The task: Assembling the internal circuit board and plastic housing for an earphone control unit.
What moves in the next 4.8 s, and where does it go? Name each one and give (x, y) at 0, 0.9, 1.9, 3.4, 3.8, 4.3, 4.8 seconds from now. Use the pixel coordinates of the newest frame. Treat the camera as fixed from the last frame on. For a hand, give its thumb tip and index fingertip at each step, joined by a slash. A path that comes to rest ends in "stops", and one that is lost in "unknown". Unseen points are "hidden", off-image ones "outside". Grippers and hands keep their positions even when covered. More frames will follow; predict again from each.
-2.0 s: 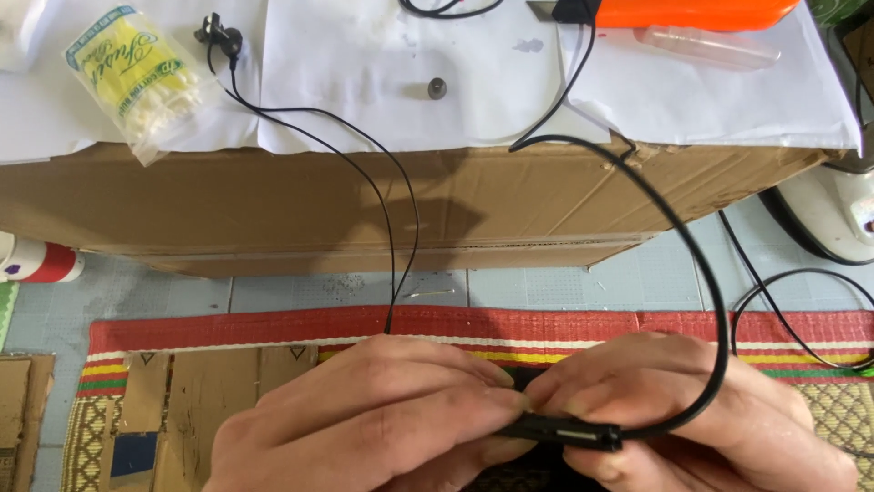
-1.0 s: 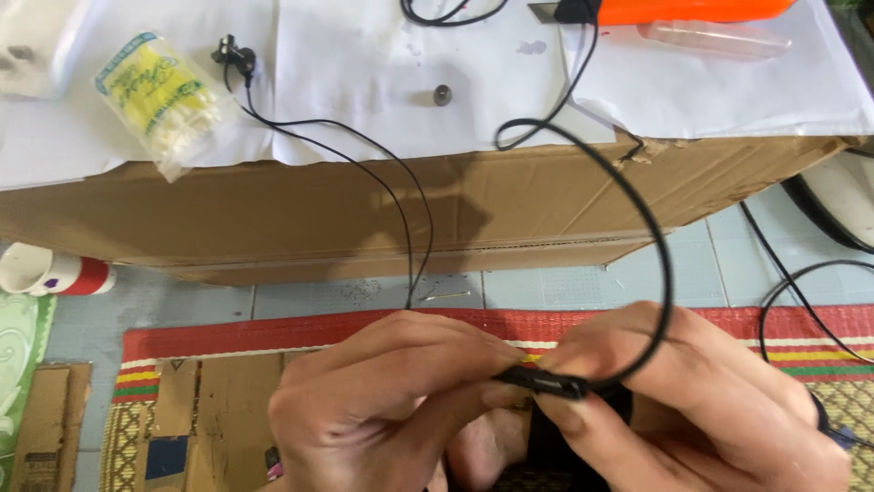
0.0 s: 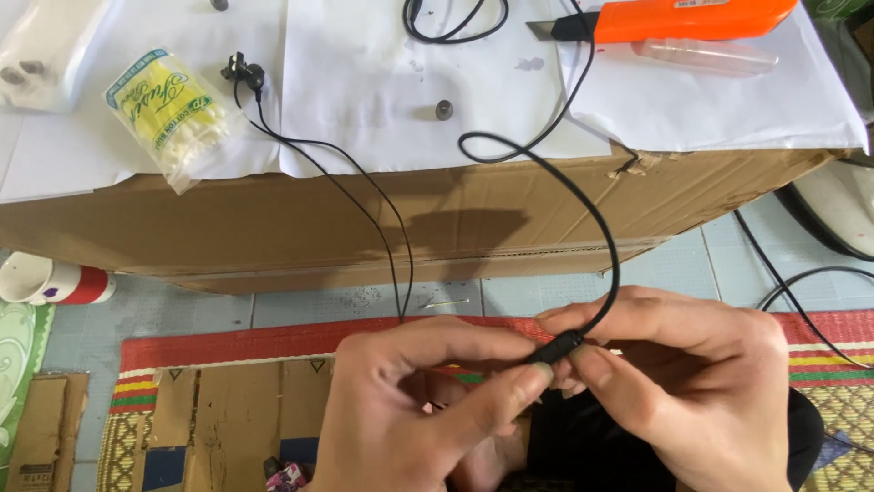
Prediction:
black wired earphones with green circuit board: (557, 347) (546, 360) (589, 409) (520, 280) (509, 293) (547, 285) (558, 287)
small black plastic housing shell: (554, 350) (544, 363) (592, 412) (570, 315) (670, 184) (566, 307) (575, 317)
left hand: (529, 391)/(534, 371) (546, 382)/(519, 323) (556, 383)/(553, 381) (498, 317)/(511, 298) (490, 313)/(527, 309) (515, 298)/(545, 283) (513, 291)/(538, 276)
right hand: (585, 368)/(557, 330) (600, 361)/(576, 333) (596, 424)/(608, 400) (602, 299)/(582, 266) (730, 171)/(731, 150) (608, 332)/(591, 309) (634, 355)/(608, 307)

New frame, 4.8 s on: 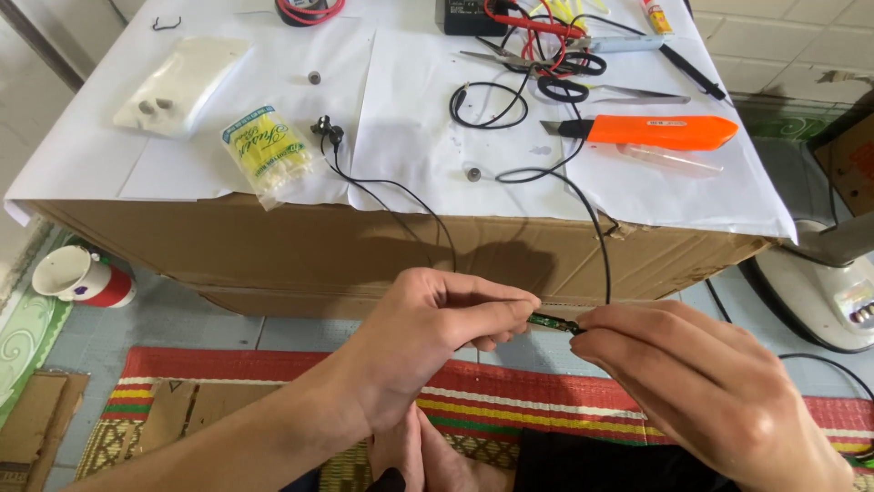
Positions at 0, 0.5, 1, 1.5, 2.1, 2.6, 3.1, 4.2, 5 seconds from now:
black wired earphones with green circuit board: (552, 323) (558, 366) (538, 374) (532, 381) (502, 374) (540, 311) (514, 361) (457, 366) (463, 368)
small black plastic housing shell: (563, 346) (570, 353) (565, 356) (544, 371) (526, 352) (534, 364) (543, 378) (458, 372) (466, 371)
left hand: (519, 319)/(538, 313) (541, 367)/(548, 390) (543, 355)/(531, 409) (510, 368)/(493, 405) (467, 425)/(490, 414) (450, 436)/(401, 453) (480, 346)/(490, 366) (440, 368)/(437, 357) (450, 382)/(447, 356)
right hand: (605, 381)/(588, 342) (604, 423)/(581, 380) (604, 444)/(577, 391) (581, 431)/(554, 398) (560, 387)/(541, 359) (579, 345)/(575, 329) (555, 411)/(569, 397) (499, 373)/(490, 358) (508, 371)/(508, 369)

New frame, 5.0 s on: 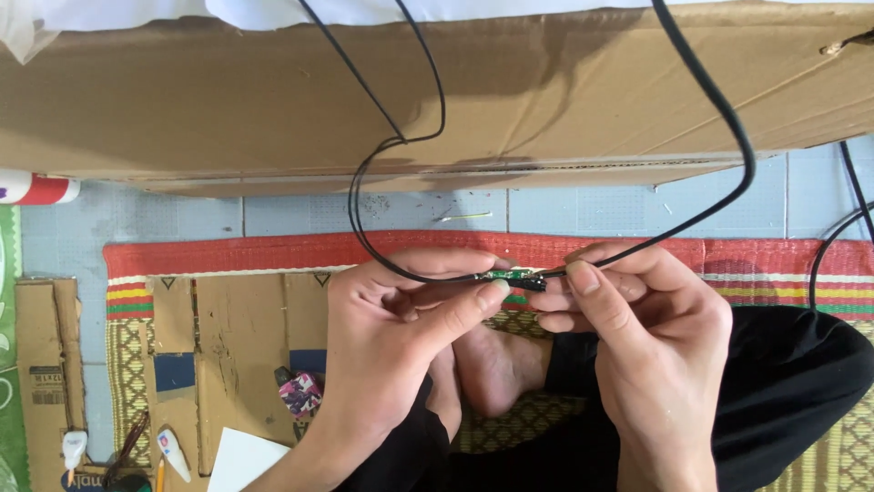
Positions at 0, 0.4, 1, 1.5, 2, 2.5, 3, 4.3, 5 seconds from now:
black wired earphones with green circuit board: (513, 275) (513, 283) (517, 276) (521, 296) (517, 331) (517, 357) (526, 321) (574, 336) (568, 340)
small black plastic housing shell: (522, 284) (524, 293) (516, 287) (518, 287) (510, 304) (522, 312) (522, 302) (557, 344) (549, 348)
left hand: (496, 303)/(488, 262) (494, 312)/(490, 280) (497, 309)/(488, 262) (490, 312)/(485, 274) (485, 337)/(480, 292) (497, 335)/(489, 299) (479, 327)/(476, 283) (506, 358)/(513, 312) (509, 368)/(506, 322)
right hand: (587, 273)/(584, 268) (588, 277)/(583, 267) (591, 288)/(598, 285) (562, 328)/(592, 304) (554, 367)/(590, 361) (573, 411)/(589, 412) (565, 362)/(591, 350) (628, 353)/(632, 333) (638, 352)/(616, 341)

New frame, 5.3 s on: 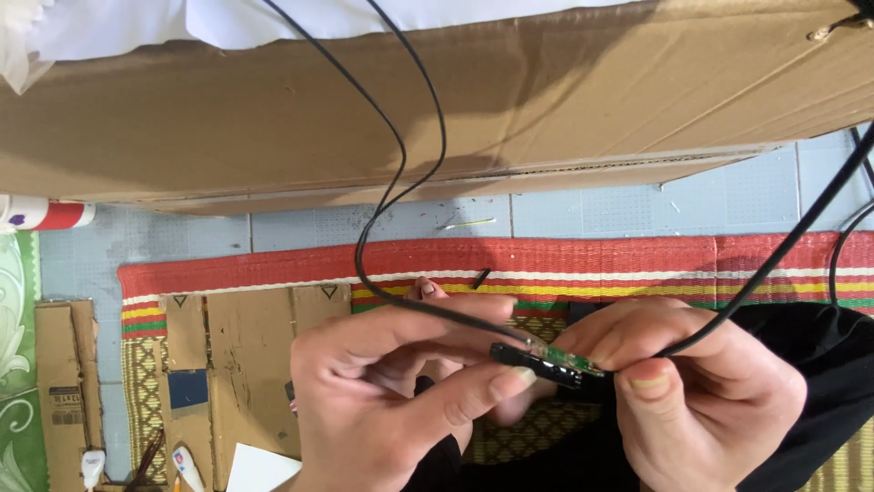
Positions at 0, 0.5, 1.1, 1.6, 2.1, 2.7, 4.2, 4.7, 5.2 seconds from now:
black wired earphones with green circuit board: (568, 359) (544, 360) (548, 366) (549, 368) (551, 375) (548, 374) (548, 369) (569, 391) (569, 387)
small black plastic housing shell: (537, 366) (553, 370) (551, 374) (556, 378) (559, 382) (554, 373) (543, 375) (580, 402) (573, 396)
left hand: (511, 390)/(501, 319) (514, 386)/(508, 334) (521, 392)/(508, 335) (526, 396)/(515, 343) (529, 409)/(517, 355) (523, 396)/(513, 358) (538, 402)/(531, 345) (545, 414)/(534, 348) (547, 411)/(536, 353)
right hand: (640, 371)/(616, 361) (571, 403)/(587, 366) (578, 377)/(584, 352) (587, 385)/(593, 356) (588, 395)/(592, 364) (606, 409)/(581, 367) (577, 380)/(584, 357) (611, 421)/(613, 376) (606, 416)/(612, 366)

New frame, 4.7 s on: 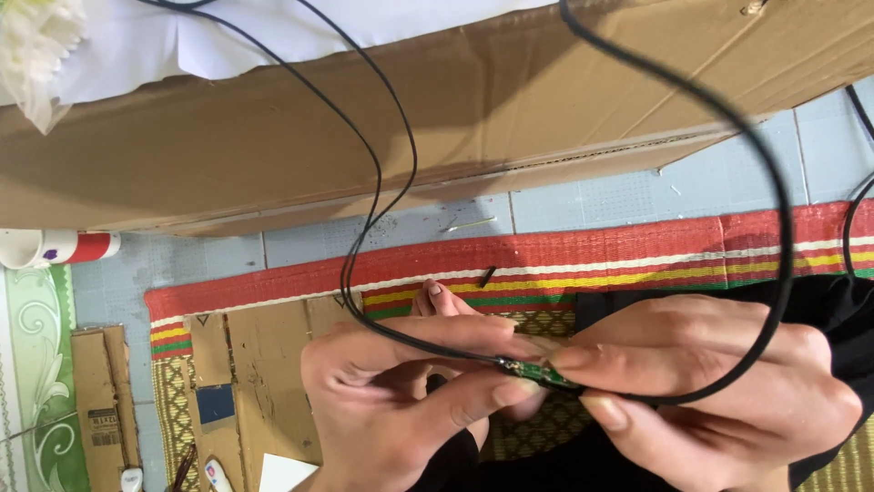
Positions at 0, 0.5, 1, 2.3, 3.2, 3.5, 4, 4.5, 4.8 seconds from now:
black wired earphones with green circuit board: (538, 372) (539, 368) (531, 360) (531, 360) (532, 353) (529, 349) (528, 346) (526, 340) (524, 338)
small black plastic housing shell: (549, 381) (543, 376) (543, 370) (537, 369) (543, 364) stops
left hand: (515, 394)/(498, 333) (516, 391)/(504, 337) (516, 387)/(500, 325) (513, 383)/(502, 330) (513, 370)/(500, 325) (511, 362)/(504, 319) (508, 357)/(504, 318) (510, 355)/(499, 312) (507, 359)/(498, 312)
right hand: (584, 399)/(581, 355) (579, 394)/(581, 346) (568, 385)/(570, 349) (579, 389)/(572, 356) (567, 382)/(571, 344) (570, 391)/(571, 348) (571, 381)/(574, 348) stops

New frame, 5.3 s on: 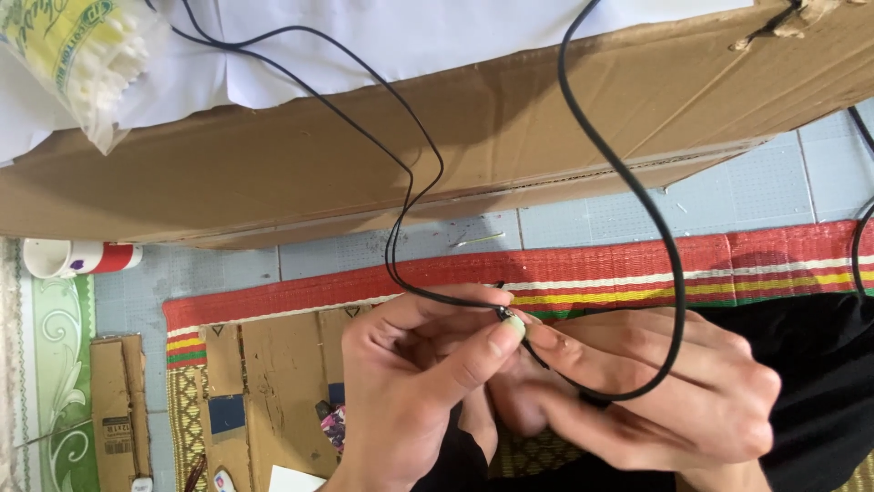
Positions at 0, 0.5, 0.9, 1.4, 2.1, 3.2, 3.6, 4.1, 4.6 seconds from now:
black wired earphones with green circuit board: (513, 321) (564, 424) (588, 477) (607, 489) outside (541, 341) (552, 338) (544, 344) (544, 345)
small black plastic housing shell: (529, 346) (555, 429) hidden hidden hidden (538, 337) (560, 329) (549, 335) (556, 336)
left hand: (502, 338)/(499, 307) (547, 438)/(526, 375) (524, 402)/(570, 485) (516, 379)/(559, 456) (564, 432)/(578, 459) (521, 363)/(521, 301) (519, 363)/(519, 330) (516, 357)/(517, 326) (526, 365)/(524, 329)
right hand: (519, 370)/(543, 339) (599, 450)/(606, 422) (618, 491)/(623, 482) (641, 482)/(639, 482) (646, 478)/(640, 487) (574, 372)/(590, 343) (571, 357)/(604, 330) (568, 356)/(602, 351) (578, 361)/(597, 355)

